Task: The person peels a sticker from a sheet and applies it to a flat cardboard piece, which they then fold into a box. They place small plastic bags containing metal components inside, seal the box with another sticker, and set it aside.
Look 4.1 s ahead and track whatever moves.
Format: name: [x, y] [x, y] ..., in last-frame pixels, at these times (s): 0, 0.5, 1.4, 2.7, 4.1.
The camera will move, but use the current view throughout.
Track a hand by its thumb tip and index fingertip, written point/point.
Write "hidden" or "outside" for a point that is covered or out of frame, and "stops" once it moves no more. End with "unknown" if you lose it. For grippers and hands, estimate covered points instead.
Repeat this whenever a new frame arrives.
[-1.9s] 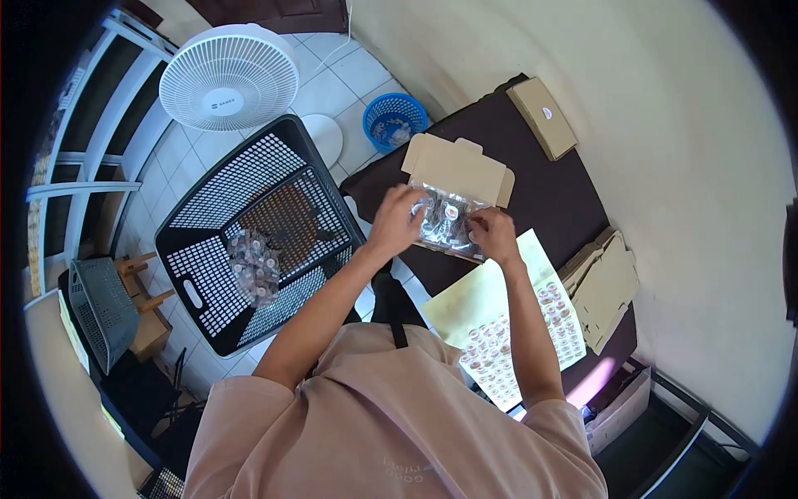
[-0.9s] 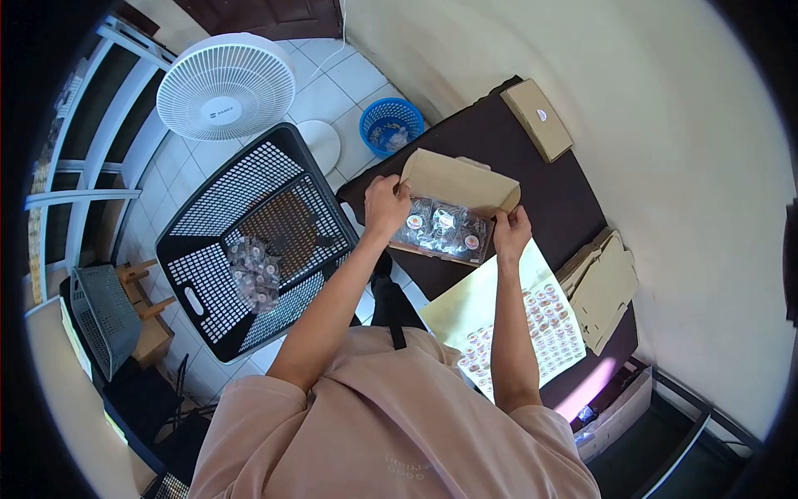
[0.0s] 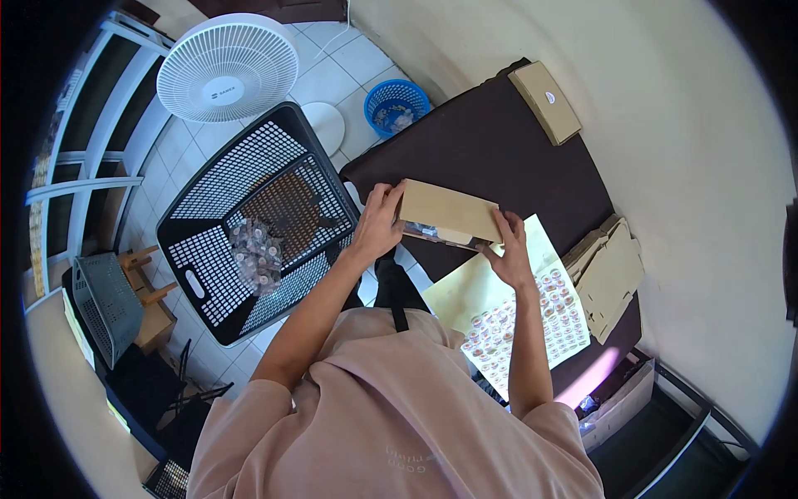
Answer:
round sticker: hidden hidden hidden [476, 323] [448, 214]
left hand: [399, 218]/[405, 182] [398, 230]/[400, 191] [416, 245]/[424, 220] [437, 263]/[454, 238] [433, 249]/[440, 220]
right hand: [483, 247]/[496, 209] [450, 245]/[454, 227] [447, 239]/[451, 232] [476, 322]/[481, 330] [453, 212]/[449, 205]

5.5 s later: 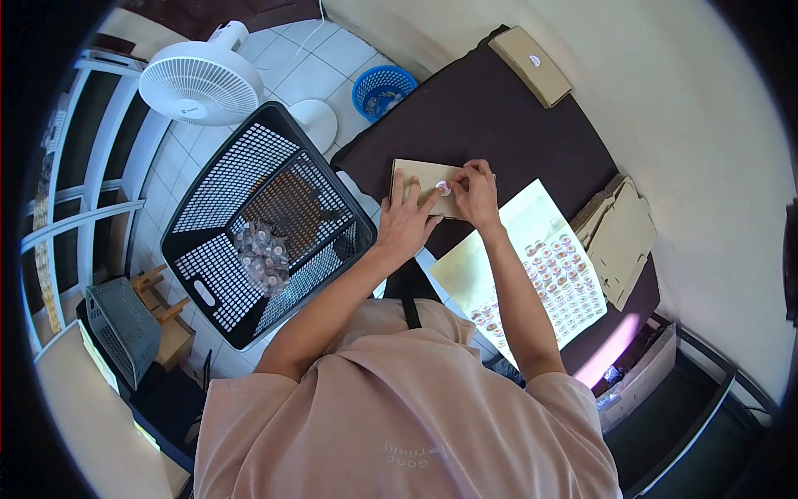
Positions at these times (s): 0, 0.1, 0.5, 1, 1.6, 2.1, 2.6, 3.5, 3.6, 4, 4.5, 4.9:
filled brown cardboard box: [434, 190] [435, 191] [439, 190] [439, 190] [454, 150] [538, 54] [550, 37] [533, 50] [532, 50] [534, 55] [540, 58] [542, 58]
round sticker: [444, 188] [444, 189] [443, 188] [443, 187] [473, 153] [549, 55] [563, 35] [545, 50] stops
left hand: [437, 219]/[445, 189] [436, 219]/[443, 190] [433, 224]/[440, 195] [437, 220]/[437, 191] [347, 206]/[345, 187] [306, 221]/[302, 210] [479, 110]/[484, 95] [515, 80]/[522, 66] [514, 81]/[521, 67] [496, 63]/[501, 52] [513, 34]/[505, 29] [510, 36]/[495, 22]
right hand: [453, 184]/[458, 181] [454, 185]/[459, 182] [452, 189]/[456, 184] [454, 189]/[458, 183] [481, 188]/[487, 147] [545, 79]/[561, 58] [556, 60]/[574, 46] [540, 74]/[554, 55] [540, 75]/[552, 55] [538, 81]/[548, 60] [542, 90]/[551, 69] [551, 94]/[564, 74]

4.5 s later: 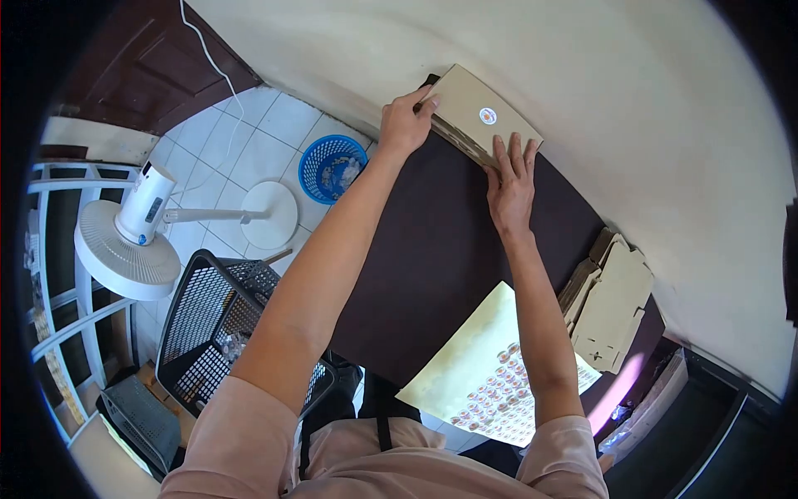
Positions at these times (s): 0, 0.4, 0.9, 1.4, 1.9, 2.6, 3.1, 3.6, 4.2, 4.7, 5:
foldable cardboard box blank: [614, 303] [614, 303] [614, 303] [620, 319] [699, 354] [365, 303] [368, 281] [367, 284] [368, 270] [366, 274] [365, 278]
left hand: [438, 97]/[429, 88] [435, 101]/[414, 82] [307, 305]/[301, 284] [296, 347]/[290, 326] [318, 355]/[314, 333] [343, 374]/[325, 348] [361, 356]/[349, 343] [331, 355]/[319, 341] [326, 316]/[312, 305] [308, 324]/[306, 314] [310, 335]/[304, 332]
right hand: [492, 168]/[498, 138] [502, 180]/[516, 146] [618, 329]/[640, 336] [641, 342]/[643, 342] [702, 377]/[705, 365] [425, 352]/[431, 343] [388, 351]/[397, 341] [417, 350]/[422, 338] [377, 330]/[380, 318] [400, 323]/[400, 319] [414, 338]/[417, 338]

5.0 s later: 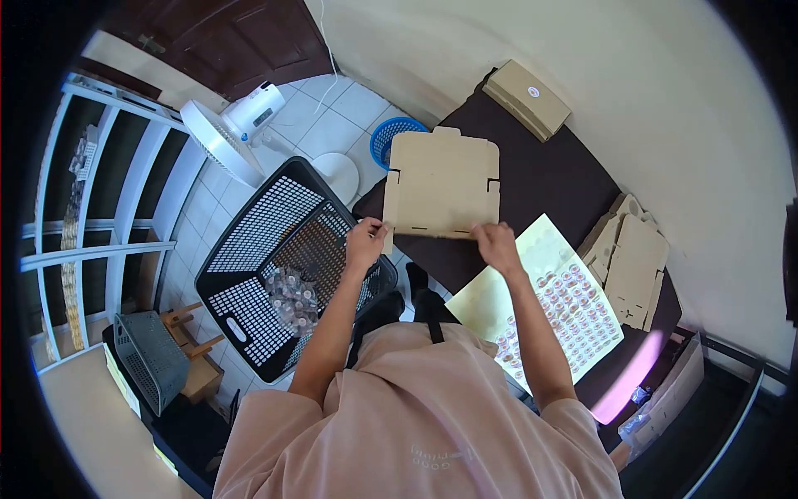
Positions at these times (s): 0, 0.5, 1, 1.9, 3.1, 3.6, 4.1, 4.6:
foldable cardboard box blank: [443, 183] [445, 190] [445, 190] [441, 196] [446, 174] [446, 201] [444, 202] [447, 229]
left hand: [386, 226]/[379, 228] [409, 236]/[408, 223] [411, 217]/[405, 186] [386, 239]/[372, 222] [429, 232]/[431, 219] [432, 271]/[432, 252] [410, 195]/[389, 190] [400, 231]/[408, 206]
right hand: [476, 231]/[477, 238] [486, 225]/[492, 220] [480, 195]/[491, 183] [488, 241]/[500, 239] [504, 220]/[503, 208] [508, 226]/[507, 234] [485, 186]/[492, 177] [516, 199]/[508, 197]

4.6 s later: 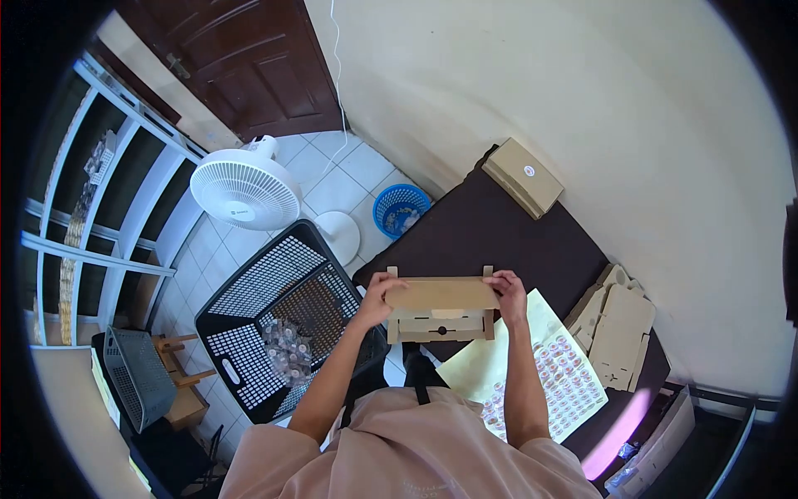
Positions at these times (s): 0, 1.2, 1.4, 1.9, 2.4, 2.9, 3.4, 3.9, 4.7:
left hand: [396, 302]/[405, 280] [404, 317]/[406, 289] [403, 307]/[402, 280] [403, 294]/[407, 276] [403, 315]/[414, 296] [406, 302]/[420, 288] [389, 266]/[390, 249] [392, 336]/[402, 328] [390, 326]/[403, 316]
right hand: [507, 276]/[498, 275] [409, 299]/[415, 275] [460, 278]/[478, 261] [474, 283]/[487, 275] [479, 290]/[481, 291] [470, 285]/[482, 277] [485, 265]/[485, 253] [498, 344]/[493, 336] [485, 329]/[481, 326]

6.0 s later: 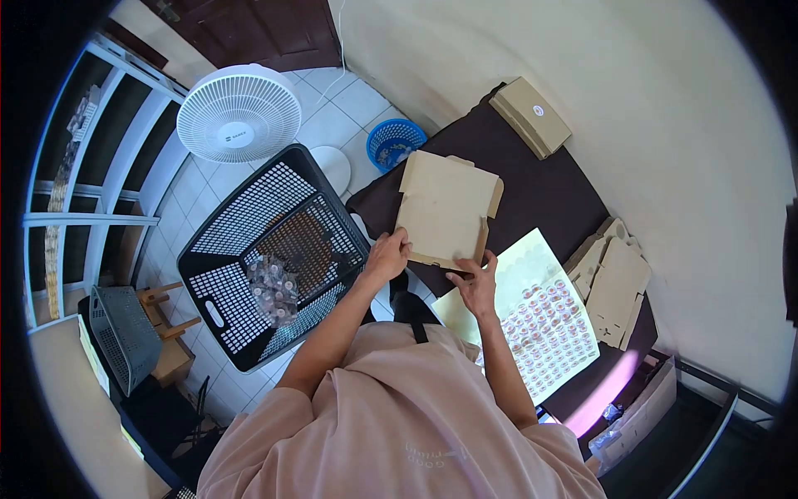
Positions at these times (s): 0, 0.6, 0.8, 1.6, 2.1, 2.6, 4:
foldable cardboard box blank: [446, 211] [449, 208] [450, 209] [507, 141] [502, 135] stops
small plastic bag of metal parts: hidden hidden hidden hidden hidden [279, 311] [226, 301]
left hand: [413, 247]/[406, 241] [415, 252]/[406, 236] [403, 217]/[394, 199] [437, 180]/[439, 157] [277, 300]/[273, 290] [270, 303]/[276, 310] [216, 295]/[212, 287]
right hand: [454, 270]/[462, 264] [471, 261]/[477, 253] [499, 225]/[503, 228] [537, 171]/[540, 163] [538, 162]/[557, 164] [496, 277]/[504, 269] [232, 293]/[230, 284]

